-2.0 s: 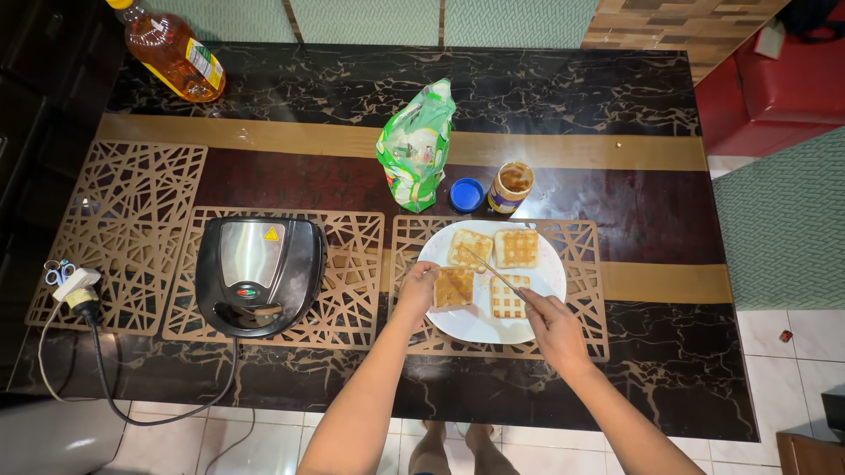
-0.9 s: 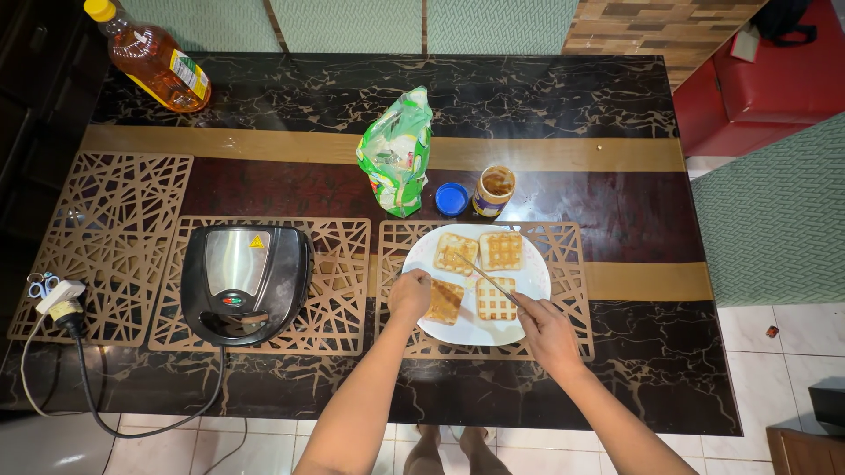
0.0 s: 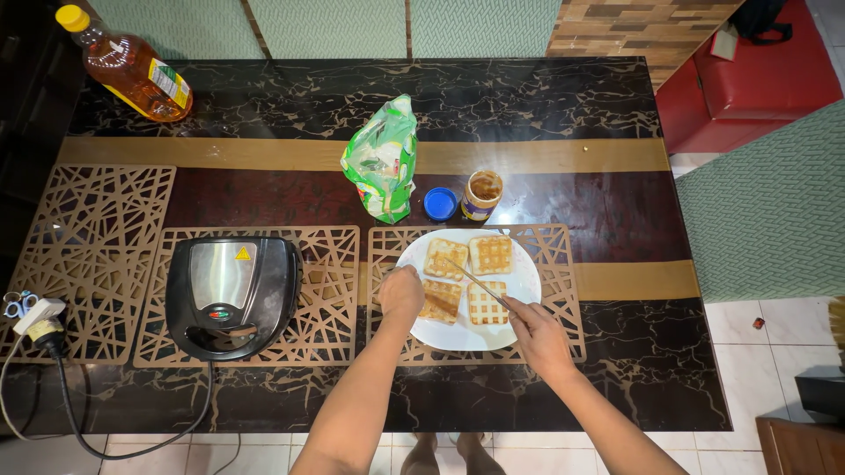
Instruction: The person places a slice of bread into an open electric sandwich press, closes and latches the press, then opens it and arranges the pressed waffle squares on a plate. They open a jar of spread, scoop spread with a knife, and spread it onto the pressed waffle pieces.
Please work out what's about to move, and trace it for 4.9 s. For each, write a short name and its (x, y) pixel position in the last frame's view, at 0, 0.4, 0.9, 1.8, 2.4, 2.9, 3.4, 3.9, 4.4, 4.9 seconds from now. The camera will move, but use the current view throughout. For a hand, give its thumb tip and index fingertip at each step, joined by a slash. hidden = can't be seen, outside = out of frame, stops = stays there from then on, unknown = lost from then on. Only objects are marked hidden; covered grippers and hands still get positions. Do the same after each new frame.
left hand: (412, 276)/(415, 276) (422, 261)/(418, 265) (415, 262)/(416, 264) (413, 263)/(412, 267) (410, 257)/(410, 252) (422, 266)/(424, 260) (420, 259)/(421, 254) (414, 256)/(411, 260) (384, 212)/(334, 177) (361, 198)/(356, 175)

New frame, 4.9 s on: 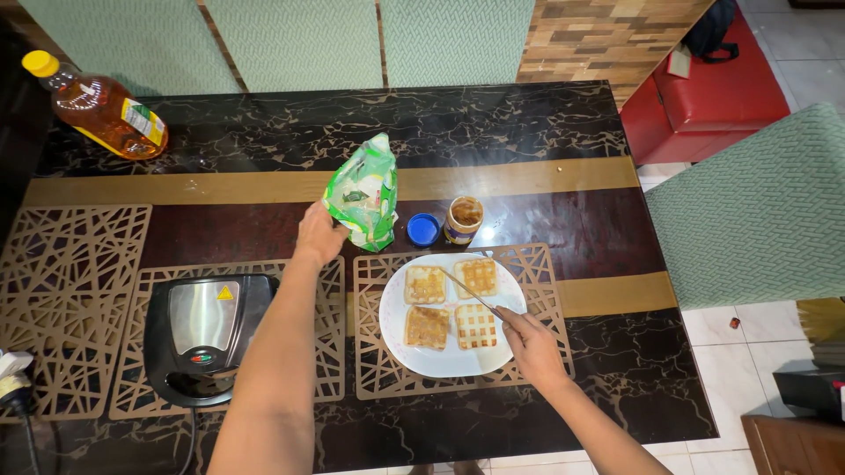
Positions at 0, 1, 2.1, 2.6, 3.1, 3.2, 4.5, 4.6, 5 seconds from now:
table knife: (477, 297) (478, 298) (479, 302) (478, 301) (481, 297) (483, 297) (500, 298) (501, 298) (507, 299)
green bread bag: (363, 194) (355, 182) (348, 205) (361, 205) stops
left hand: (349, 226)/(343, 202) (359, 204)/(354, 197) (359, 238)/(350, 210) (359, 246)/(341, 211) (360, 247)/(345, 212) (361, 250)/(345, 213) (416, 276)/(408, 248) (415, 283)/(409, 259) (421, 302)/(412, 282)
right hand: (506, 327)/(500, 308) (507, 327)/(500, 308) (505, 329)/(499, 310) (507, 327)/(500, 309) (511, 325)/(503, 306) (511, 325)/(504, 306) (527, 324)/(520, 306) (529, 324)/(522, 307) (536, 324)/(528, 307)

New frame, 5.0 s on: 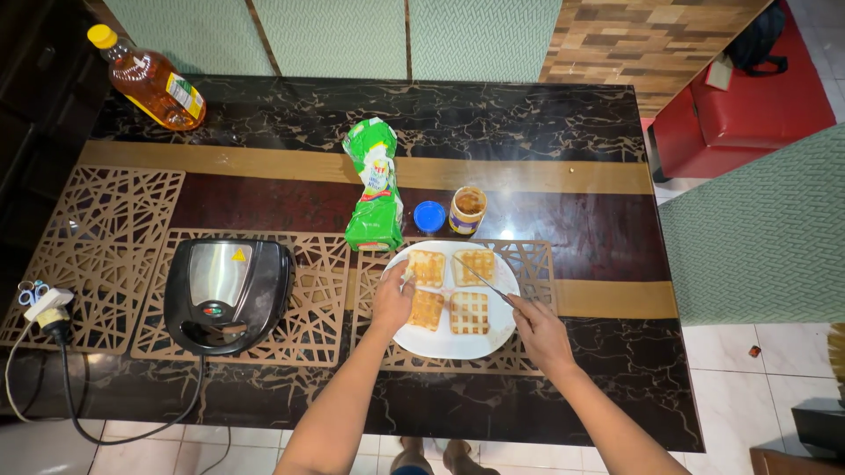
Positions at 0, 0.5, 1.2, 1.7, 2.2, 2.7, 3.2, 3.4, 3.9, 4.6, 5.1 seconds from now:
table knife: (491, 286) (499, 290) (502, 280) (495, 247) (500, 233) (501, 227) (501, 224) (505, 219) (516, 212) (501, 191) (499, 202)
peanut butter jar: (466, 211) (466, 211) (466, 211) (466, 211) (460, 215) (458, 212) (464, 203) (465, 197) (463, 189) (475, 189) (481, 190)
left hand: (411, 283)/(405, 263) (452, 318)/(450, 304) (451, 276)/(440, 259) (463, 247)/(435, 208) (469, 239)/(443, 197) (474, 229)/(449, 193) (474, 218)/(458, 177) (468, 216)/(459, 171) (459, 213)/(463, 171) (472, 211)/(476, 169) (478, 212)/(481, 167)
right hand: (516, 313)/(511, 297) (520, 314)/(516, 296) (525, 304)/(520, 284) (524, 275)/(519, 258) (523, 258)/(518, 237) (526, 254)/(522, 234) (528, 252)/(522, 229) (531, 245)/(525, 224) (543, 242)/(533, 213) (518, 213)/(515, 186) (507, 209)/(512, 211)

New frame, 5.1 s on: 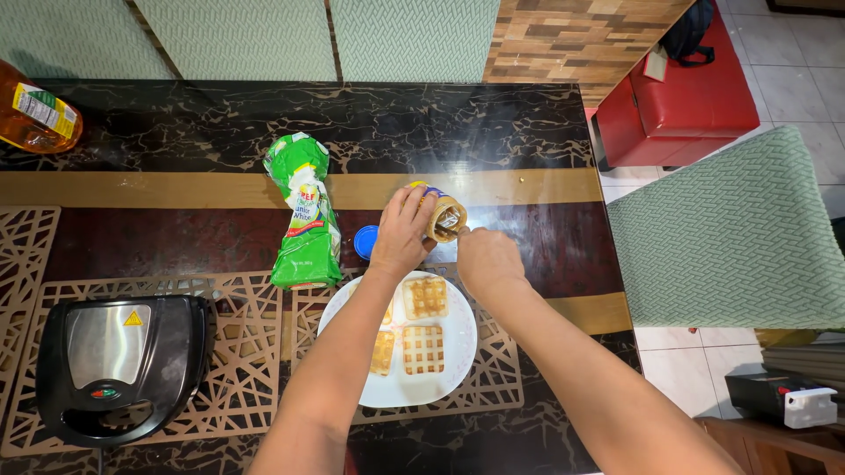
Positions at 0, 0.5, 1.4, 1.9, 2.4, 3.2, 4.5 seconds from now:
table knife: (457, 231) (465, 249) (469, 245) (461, 230) (456, 231) (467, 255) (469, 255)
peanut butter jar: (436, 214) (422, 223) (415, 229) (433, 233) (435, 231) (426, 231) (412, 244)
left hand: (434, 241)/(435, 194) (425, 244)/(410, 198) (425, 248)/(400, 205) (433, 260)/(431, 212) (435, 259)/(434, 210) (429, 250)/(415, 208) (399, 269)/(390, 248)
right hand: (467, 241)/(471, 240) (484, 252)/(473, 250) (497, 251)/(483, 252) (482, 243)/(481, 236) (477, 248)/(477, 239) (482, 257)/(469, 256) (494, 266)/(484, 260)

